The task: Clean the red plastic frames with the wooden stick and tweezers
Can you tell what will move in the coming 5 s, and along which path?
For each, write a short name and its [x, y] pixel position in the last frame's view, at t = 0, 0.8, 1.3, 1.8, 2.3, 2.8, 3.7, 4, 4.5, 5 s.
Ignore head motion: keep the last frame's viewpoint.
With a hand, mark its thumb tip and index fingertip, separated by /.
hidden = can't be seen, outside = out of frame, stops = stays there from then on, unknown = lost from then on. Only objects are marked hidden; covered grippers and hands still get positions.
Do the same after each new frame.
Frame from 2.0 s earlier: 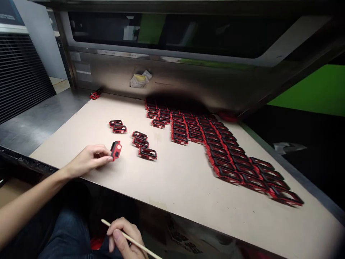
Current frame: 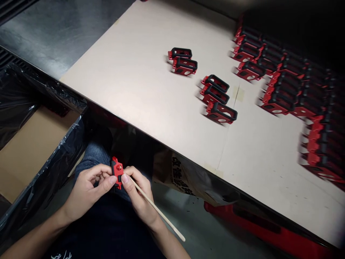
wooden stick: [155, 206] [127, 208] [130, 211] [128, 212] [129, 213] [130, 214] [138, 214] [136, 213] [134, 216] [136, 204]
red and black plastic frame: [117, 173] [113, 174] [108, 175] [110, 179] [111, 180] [110, 179] [113, 179] [112, 178] [109, 182] [105, 187]
left hand: [116, 176]/[116, 180] [107, 158]/[105, 182] [117, 169]/[119, 167] [106, 155]/[119, 164] [112, 159]/[121, 165] [117, 166]/[121, 163] [105, 168]/[109, 159] [101, 162]/[113, 162] [100, 167]/[118, 177] [94, 194]/[115, 167]
right hand: [122, 174]/[120, 185] [104, 187]/[107, 184] [108, 187]/[110, 193] [108, 190]/[111, 198] [109, 191]/[112, 198] [108, 191]/[113, 200] [109, 193]/[116, 197] [108, 192]/[113, 195] [112, 195]/[107, 189] [117, 189]/[111, 182]

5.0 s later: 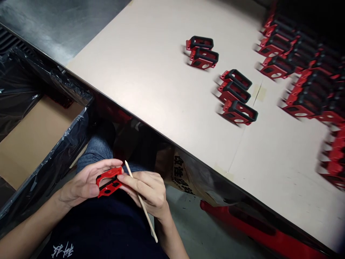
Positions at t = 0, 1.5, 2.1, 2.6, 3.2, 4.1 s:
wooden stick: [141, 201] [179, 201] [165, 202] [165, 201] [157, 202] [162, 197]
red and black plastic frame: [110, 182] [114, 172] [112, 174] [114, 176] [117, 182] [116, 176]
left hand: [100, 190]/[120, 162] [116, 190]/[117, 152] [116, 191]/[115, 154] [118, 195]/[115, 156] [116, 192]/[122, 167] [118, 191]/[120, 157]
right hand: [122, 184]/[116, 177] [145, 179]/[131, 177] [134, 173]/[126, 174] [132, 172]/[126, 175] [120, 178]/[120, 180] [123, 174]/[124, 179]

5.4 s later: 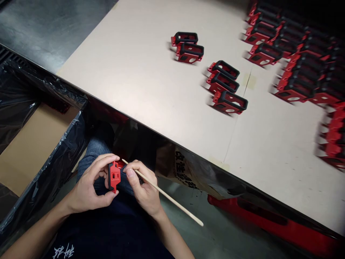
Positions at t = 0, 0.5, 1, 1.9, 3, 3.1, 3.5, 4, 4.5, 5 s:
wooden stick: [161, 191] [155, 188] [157, 193] [157, 186] [158, 185] [158, 185] [160, 183] [169, 175] [169, 169] [237, 197]
red and black plastic frame: [114, 176] [115, 175] [118, 170] [115, 171] [110, 167] [110, 167] [95, 112] [114, 60] [132, 46] [132, 46]
red and black plastic frame: [190, 53] [190, 53] [190, 53] [190, 53] [190, 53] [190, 53] [190, 53] [190, 53] [189, 49] [170, 115]
left hand: [115, 189]/[118, 158] [115, 184]/[121, 157] [121, 187]/[117, 152] [120, 186]/[118, 153] [114, 183]/[111, 149] [114, 182]/[112, 149] [104, 128]/[97, 82] [117, 78]/[113, 46] [200, 48]/[190, 57] [199, 119]/[160, 134]
right hand: [126, 168]/[123, 175] [120, 170]/[120, 177] [122, 170]/[120, 177] [125, 167]/[121, 176] [128, 164]/[121, 169] [128, 164]/[121, 169] [131, 164]/[124, 170] [145, 159]/[137, 166] [155, 160]/[139, 161] [206, 180]/[190, 174]

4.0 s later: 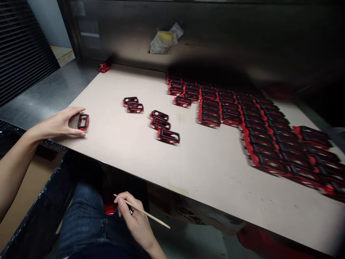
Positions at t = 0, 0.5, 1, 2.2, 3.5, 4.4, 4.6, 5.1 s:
wooden stick: [142, 211] [144, 203] [168, 219] [189, 171] [185, 172] [187, 164] [185, 164] [187, 170]
red and black plastic frame: [135, 108] [134, 108] [124, 154] [125, 157] stops
left hand: [87, 132]/[86, 111] [136, 110]/[135, 113] [133, 158]/[117, 172] [130, 159]/[121, 174] stops
right hand: [117, 197]/[113, 206] [127, 196]/[117, 200] [148, 208]/[136, 205] [142, 162]/[134, 162] [145, 161]/[136, 160] [145, 160]/[137, 162] [142, 160]/[135, 161] [139, 161]/[133, 162]

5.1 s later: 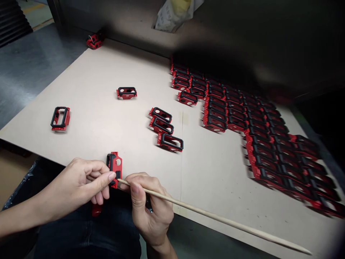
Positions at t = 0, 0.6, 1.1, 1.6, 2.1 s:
wooden stick: [204, 213] [196, 218] [184, 216] [181, 211] [179, 210]
right hand: [133, 182]/[124, 185] [133, 186]/[124, 186] [139, 187]/[130, 185] [135, 184]/[126, 184] [134, 186]/[125, 184]

